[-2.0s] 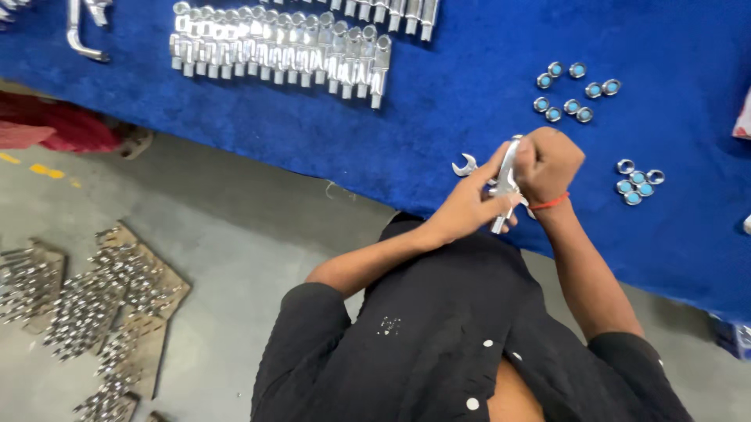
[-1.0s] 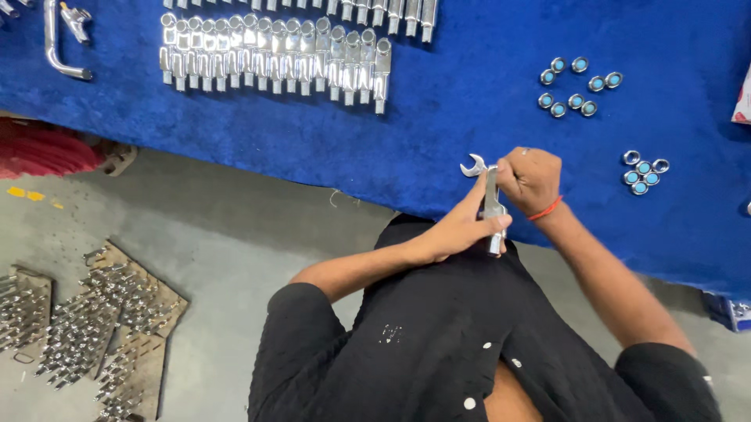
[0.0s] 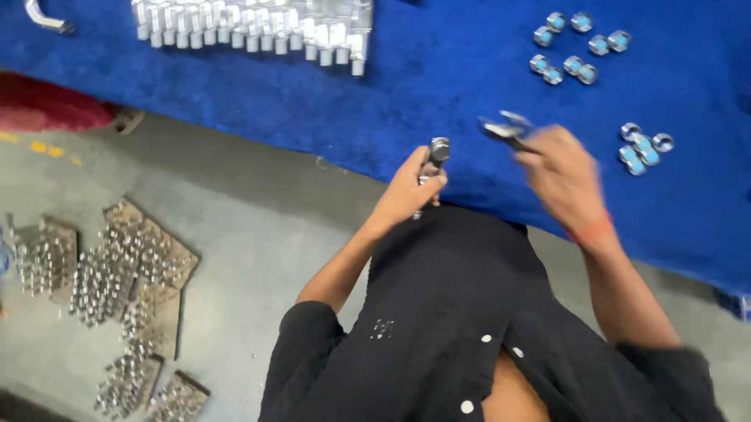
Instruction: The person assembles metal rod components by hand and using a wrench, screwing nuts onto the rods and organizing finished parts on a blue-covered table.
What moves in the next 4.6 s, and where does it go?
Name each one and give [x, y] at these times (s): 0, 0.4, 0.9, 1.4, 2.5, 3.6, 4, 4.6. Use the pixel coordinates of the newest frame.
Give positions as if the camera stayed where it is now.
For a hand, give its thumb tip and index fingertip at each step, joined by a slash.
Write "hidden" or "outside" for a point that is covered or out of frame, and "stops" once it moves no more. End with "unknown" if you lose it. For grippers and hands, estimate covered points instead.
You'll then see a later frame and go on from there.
chrome faucet spout: [432, 168] [440, 167] [456, 171] [457, 128] [475, 153] [479, 156] [473, 165] [449, 137]
steel open-ended wrench: [516, 138] [501, 182] [513, 173] [477, 163] [525, 161] [575, 139] [556, 142] [510, 144]
left hand: [444, 178]/[442, 166] [447, 181]/[440, 167] [471, 193]/[454, 172] [473, 144]/[464, 126] [483, 167]/[469, 153] [479, 173]/[459, 159] [480, 187]/[458, 167] [460, 151]/[449, 148]
right hand: [532, 158]/[526, 161] [504, 177]/[507, 182] [516, 175]/[539, 170] [482, 155]/[473, 162] [506, 159]/[510, 165] [512, 162]/[536, 159] [507, 169]/[526, 166] [488, 142]/[486, 147]

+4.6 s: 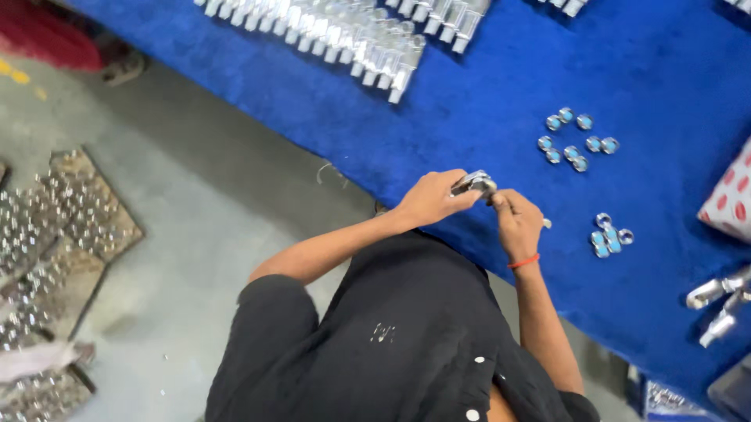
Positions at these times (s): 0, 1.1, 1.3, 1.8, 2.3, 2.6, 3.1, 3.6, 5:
chrome faucet spout: [467, 184] [506, 29] [520, 38] hidden hidden hidden hidden hidden hidden
steel open-ended wrench: [512, 205] [512, 188] stops
chrome faucet spout: [716, 290] [716, 290] outside outside outside [605, 235] [528, 194] [516, 175] [548, 193]
chrome nut with blue insert: [609, 145] [609, 145] [609, 145] [609, 145] [609, 145] [609, 145] [605, 158] [509, 194] [532, 180]
left hand: [475, 198]/[463, 194] [436, 193]/[443, 176] [448, 204]/[454, 188] [487, 238]/[492, 226] [584, 236]/[583, 230] [526, 208]/[531, 224] [500, 203]/[499, 208] [495, 190]/[496, 189] [505, 204]/[517, 192]
right hand: [496, 198]/[492, 202] [501, 59]/[516, 53] [507, 52]/[519, 57] [688, 240]/[698, 239] [669, 226]/[682, 232] [559, 226]/[570, 205] [586, 172]/[599, 154] [500, 203]/[508, 183] [524, 190]/[536, 177]

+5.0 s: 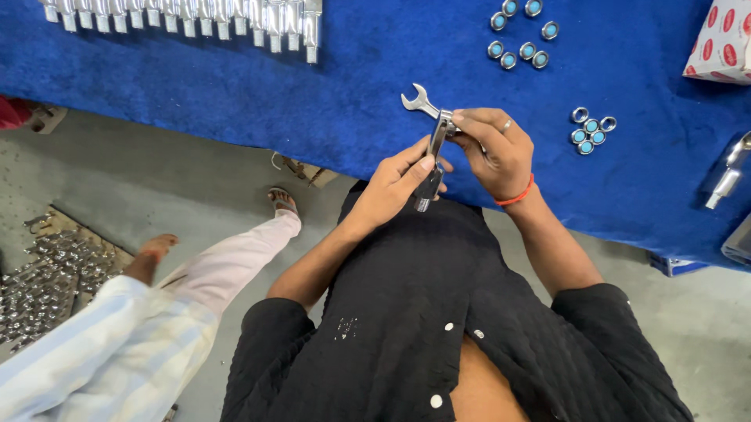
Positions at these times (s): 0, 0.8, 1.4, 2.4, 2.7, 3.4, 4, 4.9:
steel open-ended wrench: [439, 116] [439, 116] [439, 116] [569, 176] [472, 155] [490, 158] [451, 139] [477, 112]
chrome faucet spout: [433, 162] [459, 128] [451, 139] [420, 129] [429, 134] [425, 169] [382, 128] [352, 165]
chrome nut with blue insert: [453, 122] [469, 122] [457, 115] [429, 119] [437, 127] [447, 163] [414, 99] [398, 153]
left hand: [430, 159]/[446, 136] [448, 153]/[448, 118] [446, 159]/[437, 116] [426, 153]/[423, 143] [429, 161]/[419, 150] [440, 183]/[414, 172] [411, 115]/[411, 113] [409, 170]/[400, 144]
right hand: [453, 133]/[459, 116] [478, 110]/[462, 133] [465, 104]/[451, 120] [541, 163]/[525, 165] [476, 154]/[473, 160] [496, 159]/[498, 156] [450, 130]/[443, 137] [443, 145]/[458, 130]

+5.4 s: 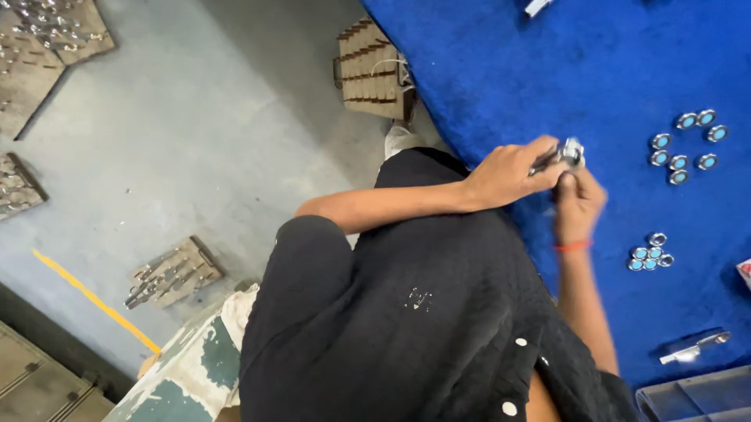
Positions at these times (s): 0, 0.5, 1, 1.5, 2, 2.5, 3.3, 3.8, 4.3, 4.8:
steel open-ended wrench: [568, 182] [636, 197] [681, 211] [572, 183] [623, 231] [688, 237] [603, 184] [611, 184] [621, 192] [664, 222]
chrome faucet spout: [552, 158] [571, 152] [582, 179] [586, 165] [587, 173] [599, 195] [574, 173] [589, 182] [652, 170] [603, 132]
chrome nut with blue insert: [573, 155] [584, 157] [584, 186] [595, 170] [599, 174] [602, 204] [591, 179] [607, 189] [676, 178] [624, 129]
left hand: [562, 172]/[558, 151] [575, 189]/[571, 148] [566, 200]/[565, 170] [596, 179]/[591, 169] [596, 197]/[591, 167] [582, 215]/[582, 187] [568, 198]/[568, 167] [586, 207]/[572, 180] [656, 184]/[645, 154] [602, 152]/[610, 121]
right hand: [565, 170]/[556, 167] [595, 188]/[605, 186] [612, 206]/[637, 210] [573, 183]/[559, 182] [614, 222]/[615, 217] [631, 224]/[654, 230] [601, 187]/[603, 184] [609, 187]/[603, 185] [647, 173]/[620, 164] [688, 240]/[633, 235]

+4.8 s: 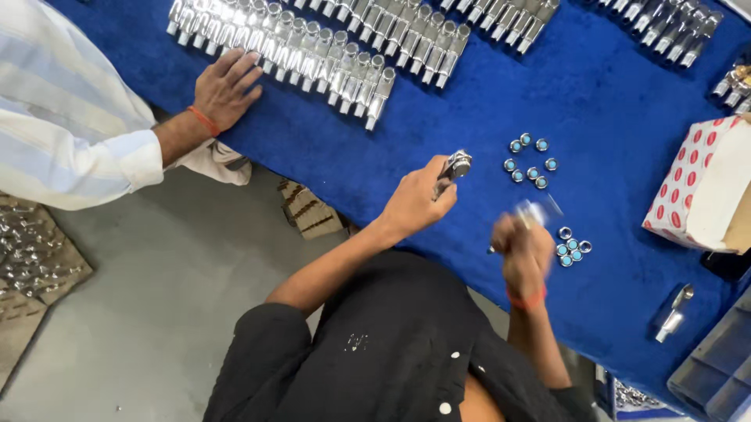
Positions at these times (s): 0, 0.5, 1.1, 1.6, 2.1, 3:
steel open-ended wrench: [522, 223] [496, 211] [503, 174] [466, 209] [462, 200] [462, 200]
chrome faucet spout: [449, 173] [449, 184] [464, 173] [398, 168] [443, 140] [493, 60]
chrome nut with blue insert: [461, 168] [465, 179] [481, 165] [406, 157] hidden hidden
left hand: [455, 188]/[451, 165] [455, 200]/[459, 177] [468, 198]/[465, 176] [410, 184]/[413, 167] [446, 152]/[442, 121] [466, 121]/[473, 105]
right hand: [527, 230]/[504, 240] [497, 215]/[499, 228] [495, 186]/[495, 198] [461, 213]/[461, 228] [448, 148]/[452, 132] [488, 69]/[497, 55]

